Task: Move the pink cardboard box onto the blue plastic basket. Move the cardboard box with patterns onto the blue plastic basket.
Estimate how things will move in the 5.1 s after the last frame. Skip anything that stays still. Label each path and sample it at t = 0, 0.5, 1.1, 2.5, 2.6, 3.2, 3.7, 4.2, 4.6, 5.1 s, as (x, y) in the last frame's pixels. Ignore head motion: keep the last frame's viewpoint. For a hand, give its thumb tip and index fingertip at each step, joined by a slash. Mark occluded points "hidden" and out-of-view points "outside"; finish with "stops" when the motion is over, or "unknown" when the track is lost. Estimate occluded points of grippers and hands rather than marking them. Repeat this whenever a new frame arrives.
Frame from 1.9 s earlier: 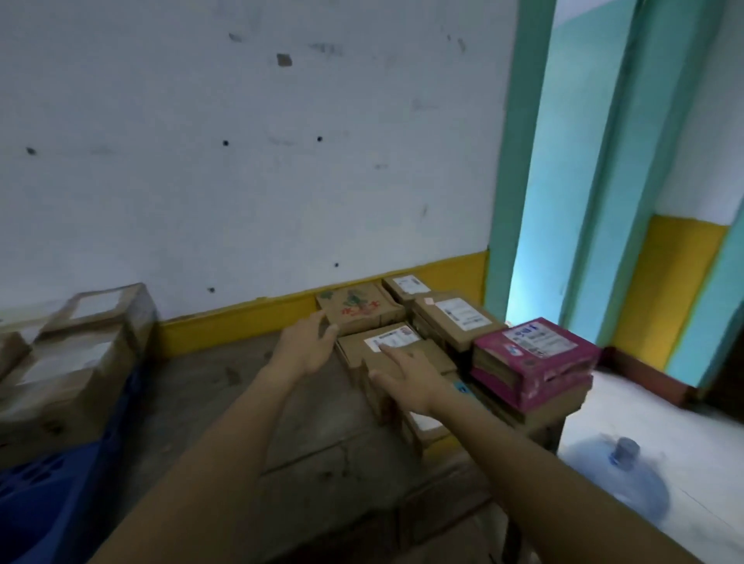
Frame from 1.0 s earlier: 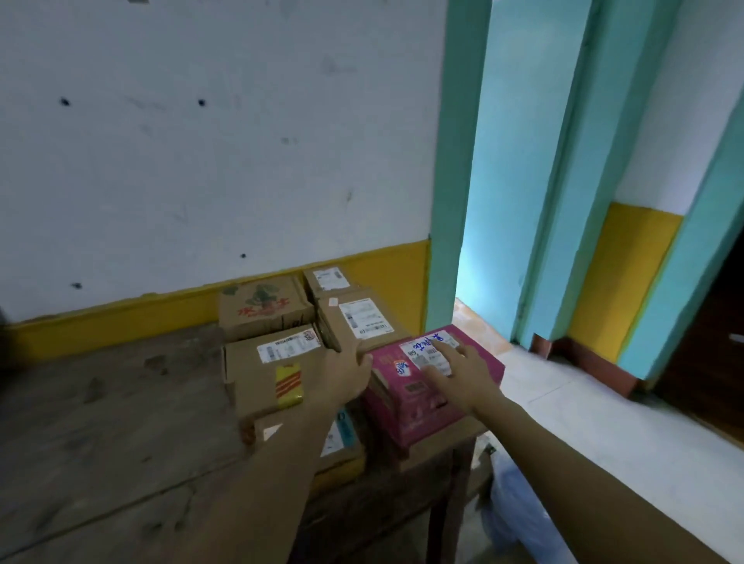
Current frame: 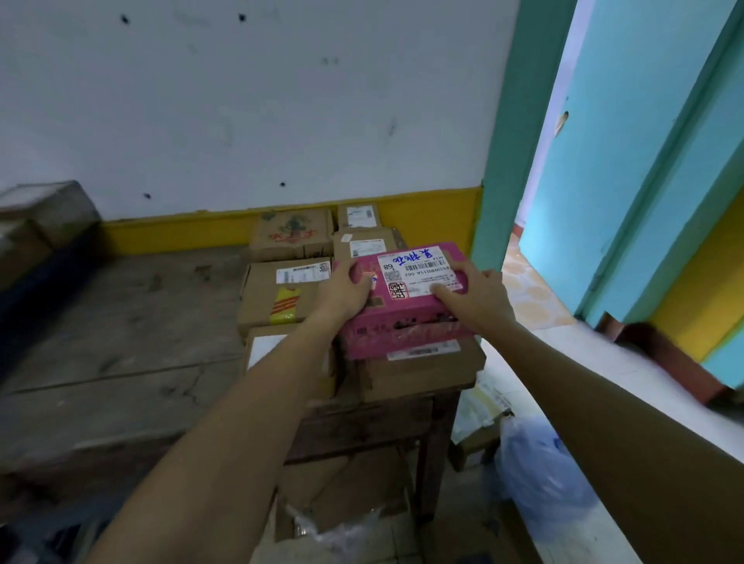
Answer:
pink cardboard box: (403, 298) (159, 325) outside outside outside outside stops
left hand: (369, 269)/(354, 256) (85, 303)/(79, 280) outside outside outside outside (59, 243)/(61, 225) (183, 205)/(182, 193) (243, 214)/(239, 204) (270, 227)/(268, 218)
right hand: (430, 283)/(449, 264) (166, 313)/(210, 272) outside outside outside outside (89, 284)/(126, 256) (210, 241)/(241, 221) (267, 230)/(293, 217) (298, 235)/(323, 231)

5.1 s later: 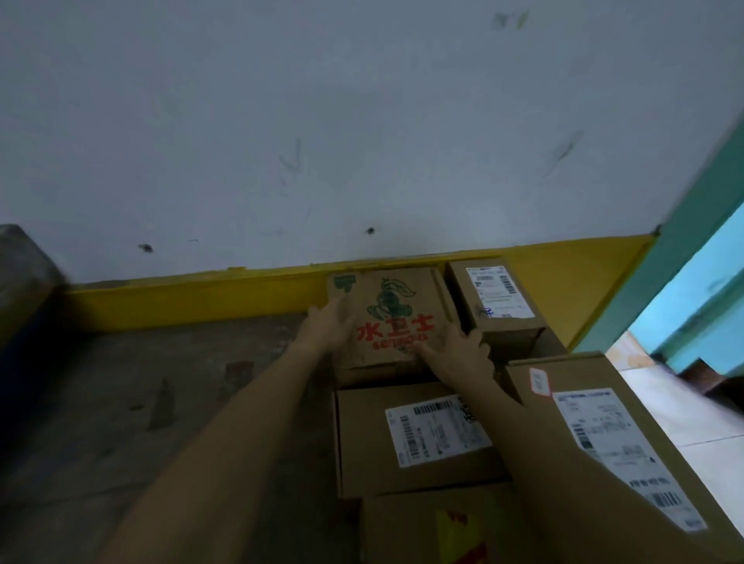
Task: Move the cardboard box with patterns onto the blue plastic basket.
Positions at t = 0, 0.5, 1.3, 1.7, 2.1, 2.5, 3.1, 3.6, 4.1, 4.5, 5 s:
cardboard box with red and green print: (389, 320) (391, 321) (361, 294) (236, 317) outside outside outside outside outside outside outside
left hand: (355, 313)/(345, 289) (364, 313)/(347, 291) (318, 276)/(296, 248) (169, 293)/(159, 250) outside outside outside outside outside outside outside
right hand: (414, 341)/(446, 324) (410, 336)/(442, 319) (381, 311)/(425, 283) (231, 364)/(322, 315) outside/(102, 371) outside outside outside outside outside outside

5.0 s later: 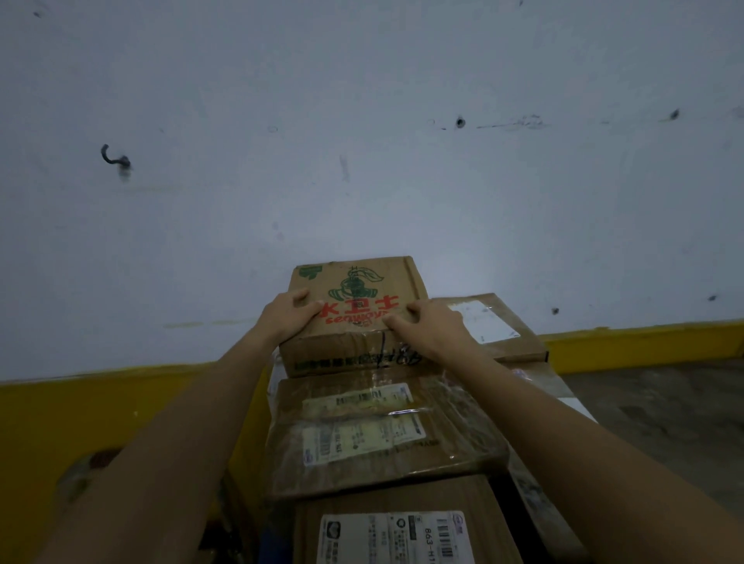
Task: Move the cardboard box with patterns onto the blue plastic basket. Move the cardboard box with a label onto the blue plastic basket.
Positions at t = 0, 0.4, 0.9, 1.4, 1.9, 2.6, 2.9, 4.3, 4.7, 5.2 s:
flat cardboard box with white label: outside outside outside outside outside outside outside outside outside (437, 431)
left hand: (324, 298)/(307, 287) (323, 295)/(306, 284) (371, 277)/(348, 255) outside outside outside outside outside/(728, 372) (653, 428)/(577, 389) (363, 413)/(312, 385)
right hand: (383, 311)/(404, 306) (386, 311)/(408, 301) (472, 322)/(480, 295) outside outside outside outside outside outside (473, 434)/(482, 379)

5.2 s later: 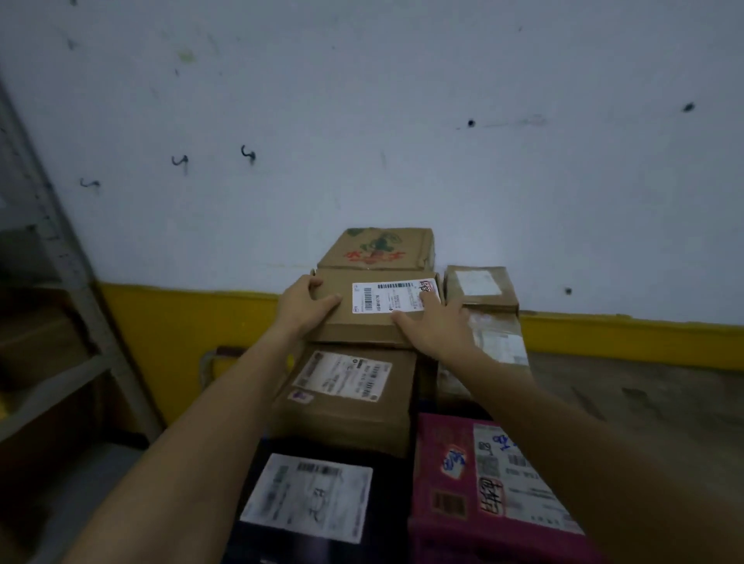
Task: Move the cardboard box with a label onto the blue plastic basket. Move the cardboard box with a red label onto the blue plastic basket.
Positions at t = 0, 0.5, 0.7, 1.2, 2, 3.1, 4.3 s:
flat cardboard box with white label: (374, 305) (352, 306) (351, 311) (357, 310) (358, 317) stops
left hand: (339, 291)/(319, 278) (334, 296)/(321, 284) (333, 299)/(321, 288) (340, 297)/(326, 288) (340, 266)/(332, 259) outside outside
right hand: (393, 308)/(421, 291) (375, 309)/(407, 296) (374, 315)/(405, 302) (379, 311)/(409, 297) (416, 308)/(438, 291) outside outside

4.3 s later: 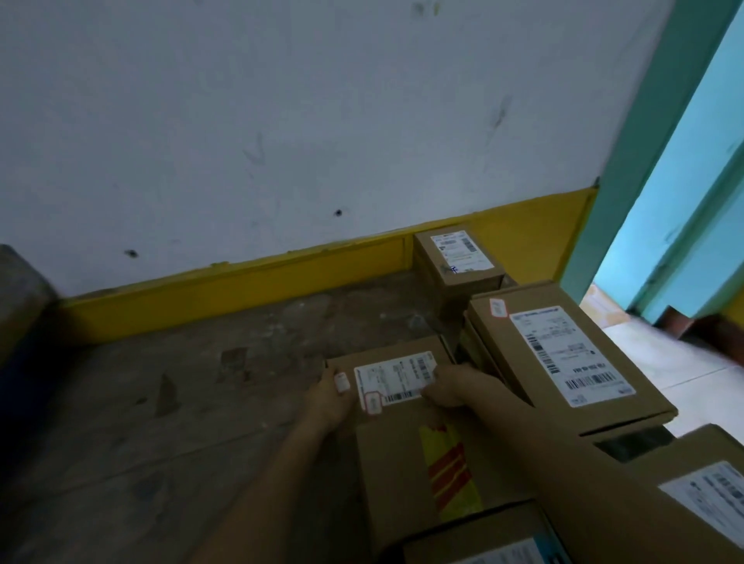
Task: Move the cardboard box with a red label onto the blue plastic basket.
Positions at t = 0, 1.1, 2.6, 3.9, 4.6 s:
flat cardboard box with white label and red sticker: (389, 379) outside outside outside outside
left hand: (354, 382)/(337, 362) outside outside outside outside/(118, 519)
right hand: (422, 388)/(431, 373) outside outside outside outside

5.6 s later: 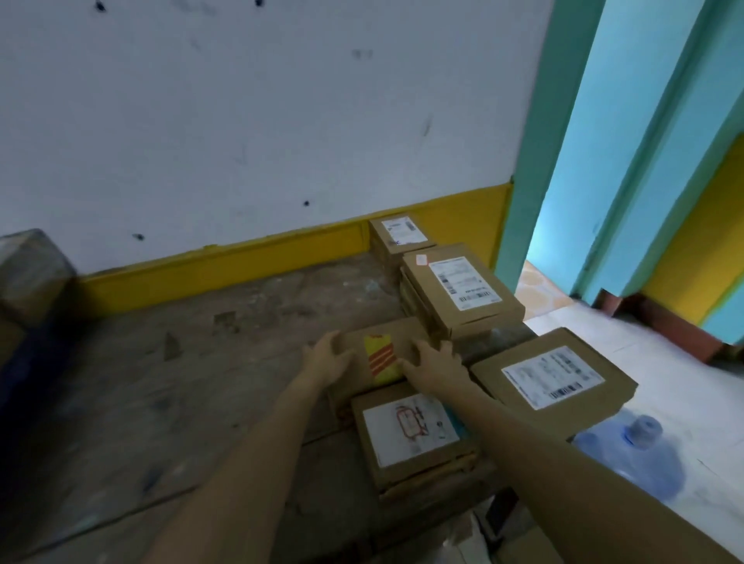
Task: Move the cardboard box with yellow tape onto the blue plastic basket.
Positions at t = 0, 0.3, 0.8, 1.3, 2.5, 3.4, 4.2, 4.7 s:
cardboard box with yellow tape: (378, 361) (378, 359) (354, 321) (249, 259) outside outside outside outside
left hand: (351, 348)/(336, 329) (352, 349)/(333, 329) (319, 308)/(302, 291) (175, 250)/(150, 229) unknown
right hand: (397, 357)/(413, 335) (393, 357)/(409, 330) (369, 323)/(390, 291) (254, 261)/(281, 215) outside outside outside (114, 500)/(186, 406)

